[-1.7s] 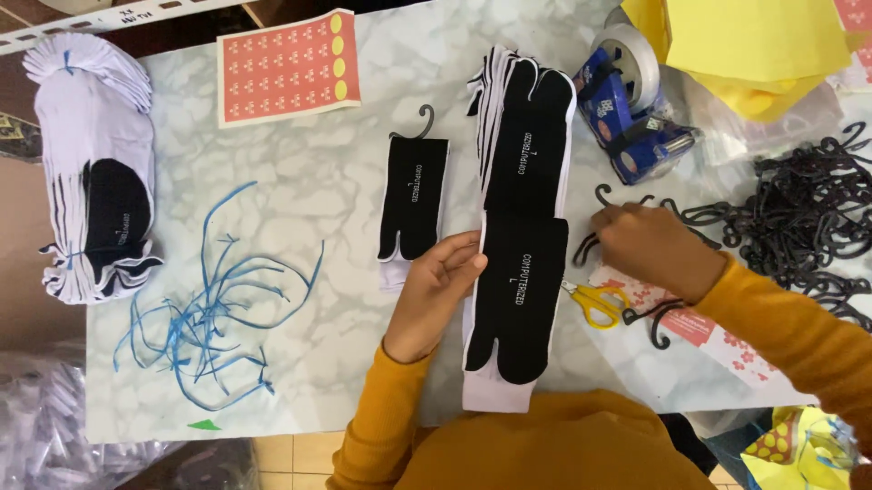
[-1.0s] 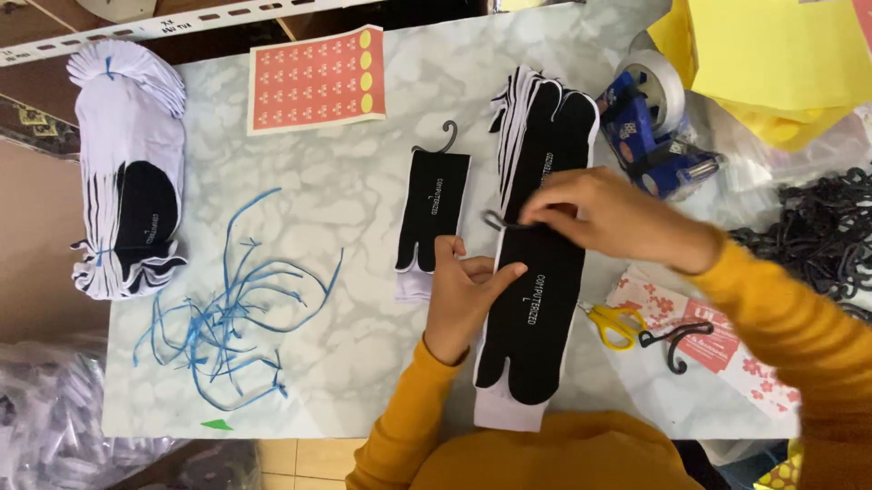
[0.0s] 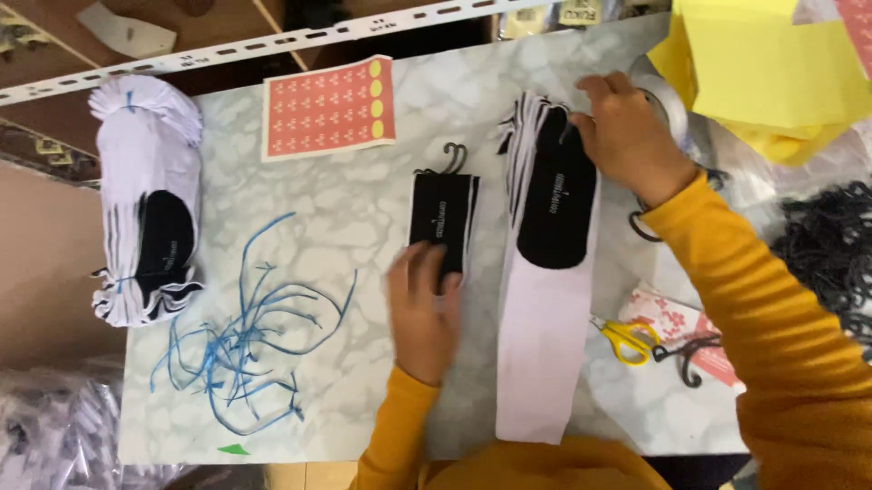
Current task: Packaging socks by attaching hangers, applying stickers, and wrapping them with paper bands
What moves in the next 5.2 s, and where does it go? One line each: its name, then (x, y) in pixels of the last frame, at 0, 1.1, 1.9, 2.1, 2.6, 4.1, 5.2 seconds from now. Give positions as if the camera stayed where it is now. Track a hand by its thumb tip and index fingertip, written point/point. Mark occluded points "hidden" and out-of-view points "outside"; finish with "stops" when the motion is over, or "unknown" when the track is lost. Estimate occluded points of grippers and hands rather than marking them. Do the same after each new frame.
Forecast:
black and white sock pair: (550, 259) (572, 357) (557, 348) (556, 346) (445, 241) (441, 212) (441, 212)
black and white sock pair: hidden (581, 177) (581, 177) (581, 177) (581, 177) (568, 320) (550, 336)
black plastic hanger: (687, 354) (702, 354) (513, 248) (571, 252) (447, 159) (461, 125) (461, 125)
left hand: (460, 276)/(442, 252) (563, 277)/(573, 274) (544, 293)/(499, 284) (547, 303)/(499, 279) (419, 279)/(416, 292) (539, 237)/(570, 254) (535, 299)/(496, 290)
right hand: (558, 122)/(560, 94) (664, 397)/(666, 378) (542, 241)/(537, 242) (587, 242)/(572, 250) (453, 145)/(440, 152) (601, 386)/(579, 389) (556, 245)/(546, 247)

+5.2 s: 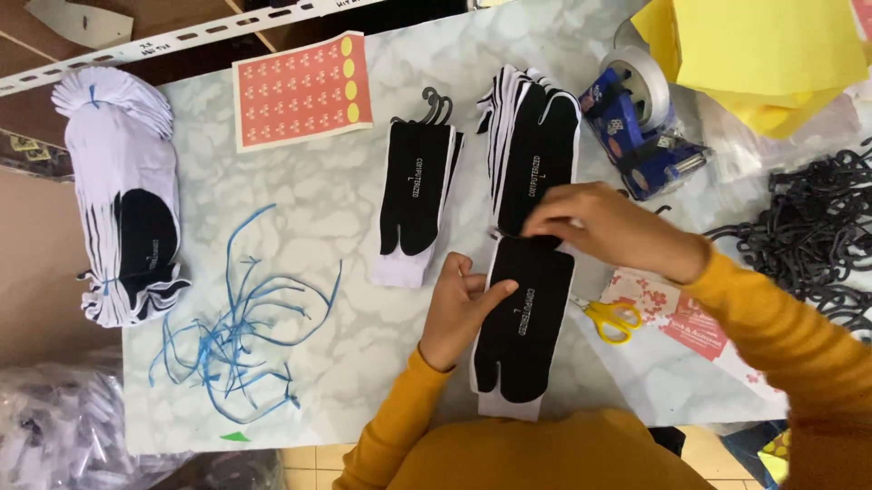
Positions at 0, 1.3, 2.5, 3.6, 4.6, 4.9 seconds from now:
black and white sock pair: (522, 324) (404, 194) (404, 194) hidden hidden hidden
black and white sock pair: (540, 157) (539, 217) (527, 319) (402, 189) stops
black and white sock pair: hidden hidden (537, 159) (537, 159) (528, 263) (523, 304)
black plastic hanger: (525, 235) (419, 102) (419, 102) hidden hidden hidden
black plastic hanger: hidden hidden (541, 222) (401, 104) (410, 101) (410, 101)
left hand: (512, 283)/(475, 275) (507, 196)/(563, 226) (515, 276)/(511, 262) (370, 231)/(369, 242) (482, 187)/(549, 228) (533, 241)/(536, 247)
right hand: (527, 232)/(517, 234) (594, 117)/(594, 102) (566, 206)/(566, 200) (402, 89)/(397, 100) (590, 202)/(587, 192) (629, 325)/(601, 297)

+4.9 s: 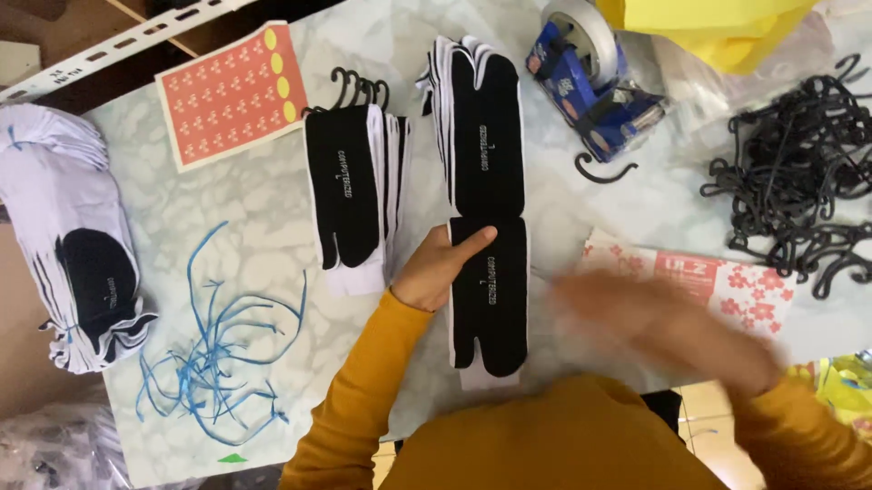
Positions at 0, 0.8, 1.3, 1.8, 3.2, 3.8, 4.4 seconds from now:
black and white sock pair: (489, 299) (491, 301) (495, 307) (493, 305) (492, 304) (487, 303) (336, 203)
black plastic hanger: hidden hidden hidden hidden (661, 221) (432, 224) (318, 97)
pile of black plastic hangers: (796, 174) (796, 174) (779, 145) (773, 150) (697, 163) stops
left hand: (493, 229)/(498, 234) (499, 226)/(498, 231) (495, 232)/(502, 231) (496, 232)/(500, 233) (501, 230)/(504, 230) (472, 262)/(432, 255) (317, 269)/(330, 274)

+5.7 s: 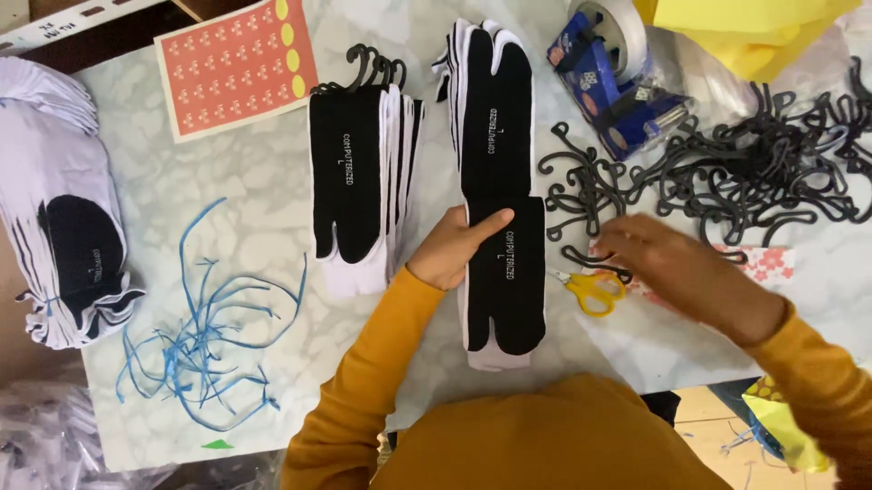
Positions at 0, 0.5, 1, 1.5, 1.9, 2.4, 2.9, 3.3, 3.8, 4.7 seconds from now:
black and white sock pair: (505, 279) (505, 279) (503, 286) (337, 189) (334, 196) (334, 196) (334, 196) (334, 196) (334, 196) hidden
black and white sock pair: (496, 116) (496, 116) (496, 116) (496, 116) (505, 194) (504, 266) (505, 276) (507, 270) (496, 269) (327, 202)
black and white sock pair: hidden hidden hidden hidden hidden (475, 103) (475, 103) (475, 103) (475, 103) (508, 194)
black plastic hanger: (594, 261) (513, 169) (511, 202) (331, 83) (335, 74) (335, 74) (335, 74) (335, 74) (335, 74) hidden
black plastic hanger: hidden hidden hidden hidden hidden hidden (603, 192) (439, 159) (485, 187) (331, 73)
left hand: (516, 206)/(517, 209) (488, 234)/(467, 229) (492, 265)/(452, 232) (304, 250)/(311, 262) (461, 244)/(457, 221) (461, 163)/(514, 174) (502, 214)/(511, 210) (487, 233)/(461, 227) (485, 279)/(465, 246) (478, 251)/(463, 228)
right hand: (604, 278)/(586, 271) (519, 193)/(520, 185) (524, 188)/(513, 197) (327, 59)/(322, 76) (519, 64)/(499, 29) (547, 318)/(521, 317) (621, 206)/(608, 184) (462, 177)/(458, 157) (507, 168)/(490, 175) (524, 50)/(504, 12)

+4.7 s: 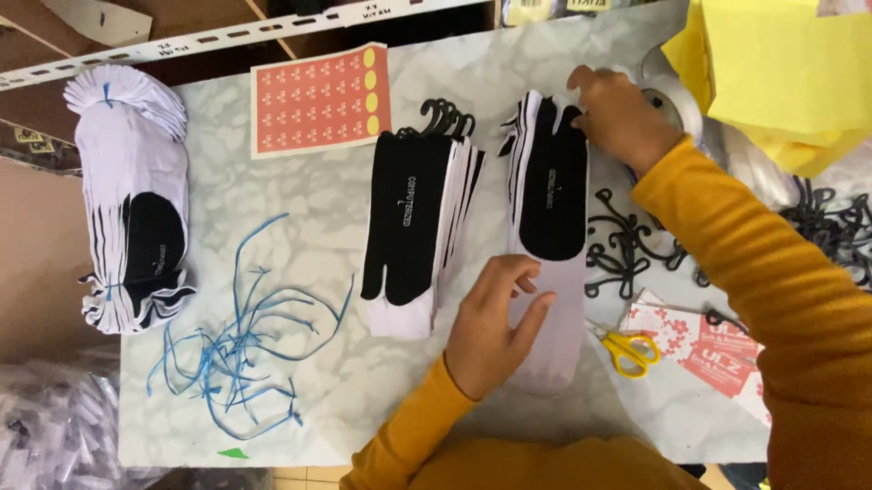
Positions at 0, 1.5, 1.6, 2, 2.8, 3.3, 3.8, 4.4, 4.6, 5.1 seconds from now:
black and white sock pair: (552, 245) (545, 306) (545, 305) (546, 305) (544, 306) (544, 308) (546, 307) (540, 307) (543, 310) (408, 223)
black plastic hanger: hidden (607, 260) (649, 267) (679, 250) (675, 267) (669, 254) (668, 246) (543, 229) (547, 233) (417, 121)
left hand: (541, 295)/(528, 271) (555, 244)/(551, 245) (552, 244)/(546, 247) (551, 246)/(554, 241) (551, 246)/(554, 241) (550, 246)/(553, 241) (552, 245)/(554, 242) (535, 273)/(498, 264) (534, 292)/(498, 263) (356, 282)/(362, 290)
right hand: (581, 120)/(568, 86) (632, 270)/(621, 252) (661, 273)/(657, 263) (694, 256)/(689, 246) (689, 285)/(681, 273) (675, 271)/(688, 262) (671, 260)/(652, 253) (548, 221)/(538, 228) (563, 221)/(551, 229) (422, 101)/(412, 115)

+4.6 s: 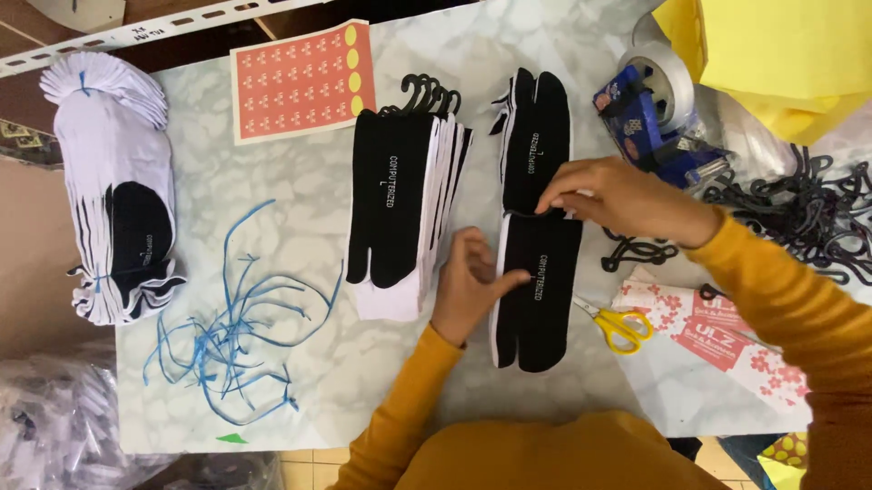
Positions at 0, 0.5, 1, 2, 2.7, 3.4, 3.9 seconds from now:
black and white sock pair: (537, 293) (394, 206) (387, 214) (387, 214) (387, 214) (387, 214) hidden
black and white sock pair: (537, 129) (537, 129) (540, 216) (532, 296) (536, 304) (490, 277) (377, 225)
black and white sock pair: hidden hidden hidden (542, 147) (542, 147) (545, 211) (546, 235)
black plastic hanger: (540, 214) (400, 99) (403, 92) (403, 92) (403, 92) (403, 92) hidden
black plastic hanger: hidden hidden (606, 207) (606, 207) (511, 195) (513, 149) (396, 102)
left hand: (528, 274)/(490, 246) (342, 268)/(349, 276) (544, 344)/(504, 296) (533, 216)/(534, 235) (536, 255)/(520, 253) (445, 336)/(449, 345) (393, 300)/(375, 294)
right hand: (555, 200)/(543, 209) (403, 77)/(394, 92) (551, 95)/(546, 80) (581, 345)/(559, 343) (525, 208)/(524, 200) (509, 125)/(502, 149) (543, 106)/(530, 82)

